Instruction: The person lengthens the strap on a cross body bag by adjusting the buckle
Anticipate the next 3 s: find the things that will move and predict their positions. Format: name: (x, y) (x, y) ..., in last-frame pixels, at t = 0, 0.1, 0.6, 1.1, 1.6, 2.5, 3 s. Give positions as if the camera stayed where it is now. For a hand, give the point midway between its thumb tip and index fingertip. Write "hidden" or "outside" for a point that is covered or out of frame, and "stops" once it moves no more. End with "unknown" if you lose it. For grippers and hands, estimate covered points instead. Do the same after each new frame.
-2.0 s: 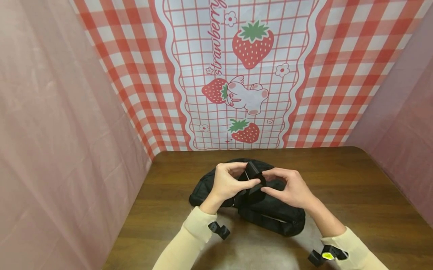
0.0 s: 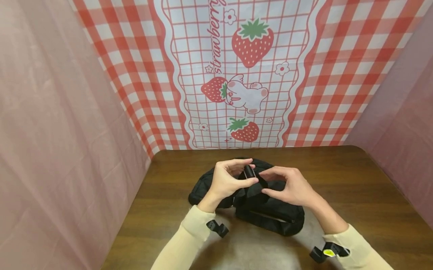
left hand: (258, 169) (259, 170) (260, 171) (259, 172) (261, 179) (240, 179) (231, 182)

